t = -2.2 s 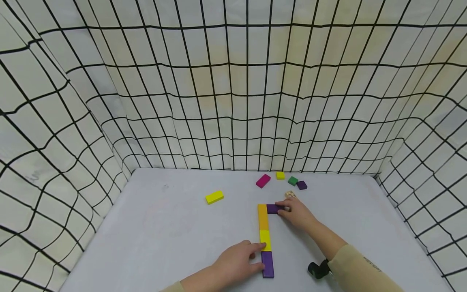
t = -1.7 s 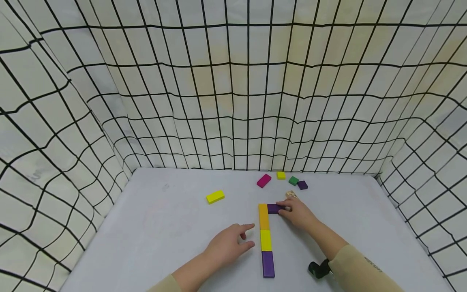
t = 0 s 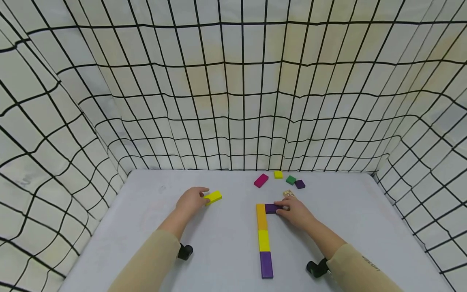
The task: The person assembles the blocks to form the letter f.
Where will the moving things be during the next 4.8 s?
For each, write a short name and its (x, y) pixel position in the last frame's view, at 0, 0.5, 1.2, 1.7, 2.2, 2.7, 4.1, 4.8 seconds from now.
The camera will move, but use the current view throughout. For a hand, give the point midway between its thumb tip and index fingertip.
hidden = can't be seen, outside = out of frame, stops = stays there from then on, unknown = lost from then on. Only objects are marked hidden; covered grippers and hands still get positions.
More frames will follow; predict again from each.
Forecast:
long yellow block: (213, 197) (213, 197) (221, 203) (229, 207) (237, 209) (243, 209) (248, 210) (249, 210)
left hand: (200, 195) (201, 198) (208, 204) (217, 208) (224, 209) (231, 209) (235, 210) (236, 210)

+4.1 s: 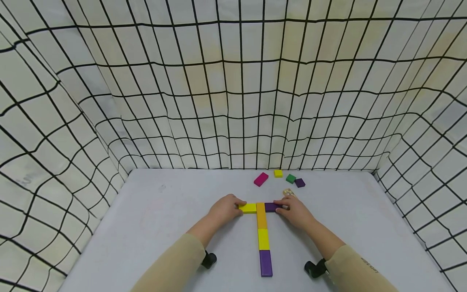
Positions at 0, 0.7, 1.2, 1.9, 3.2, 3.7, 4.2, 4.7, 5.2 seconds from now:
patterned wooden block: (288, 193) (288, 193) (288, 193) (288, 193) (288, 196) (289, 198) (289, 193) (280, 186) (265, 190)
right hand: (265, 206) (265, 206) (265, 205) (277, 198) (278, 192) (278, 193) (279, 187) (270, 181) (255, 184)

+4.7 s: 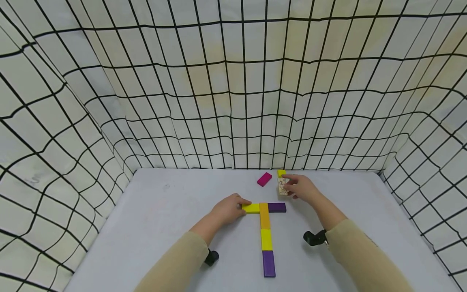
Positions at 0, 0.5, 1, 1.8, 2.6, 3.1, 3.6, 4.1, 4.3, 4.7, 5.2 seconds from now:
patterned wooden block: (283, 187) (268, 190) (266, 193) stops
right hand: (273, 181) (258, 184) (256, 188) (256, 191) (255, 192) (254, 192) (254, 193) (254, 191) (256, 190) (257, 182) (256, 178)

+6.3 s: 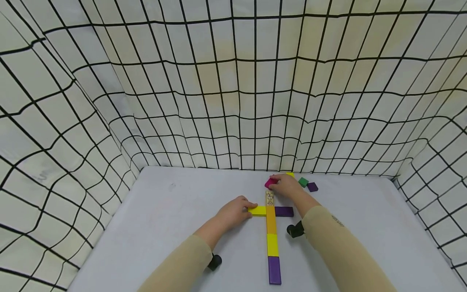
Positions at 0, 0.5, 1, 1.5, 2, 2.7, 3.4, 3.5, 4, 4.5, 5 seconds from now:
small yellow square block: (290, 174) (290, 174) (290, 174) (290, 174) (290, 174) (290, 174) (289, 176) (289, 176) (288, 175) (285, 178) (281, 176)
right hand: (261, 181) (262, 182) (262, 183) (262, 183) (262, 183) (270, 177) (282, 174) (281, 174) (278, 176) (276, 176) (273, 176)

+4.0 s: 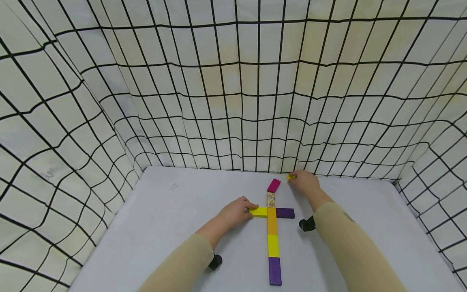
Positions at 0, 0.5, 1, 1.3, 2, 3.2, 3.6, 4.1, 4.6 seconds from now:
right hand: (280, 177) (277, 177) (274, 177) (274, 177) (273, 177) (285, 174) (294, 177) (294, 183) (294, 183)

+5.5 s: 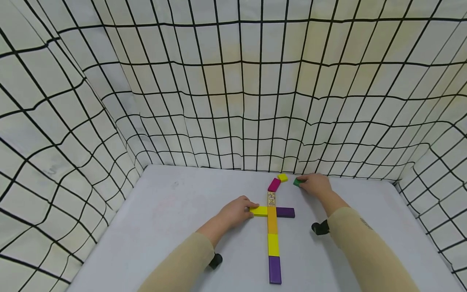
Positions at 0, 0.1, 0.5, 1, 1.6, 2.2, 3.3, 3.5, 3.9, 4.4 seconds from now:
right hand: (289, 181) (288, 180) (285, 179) (284, 177) (284, 177) (283, 177) (293, 176) (299, 178) (302, 184) (302, 186)

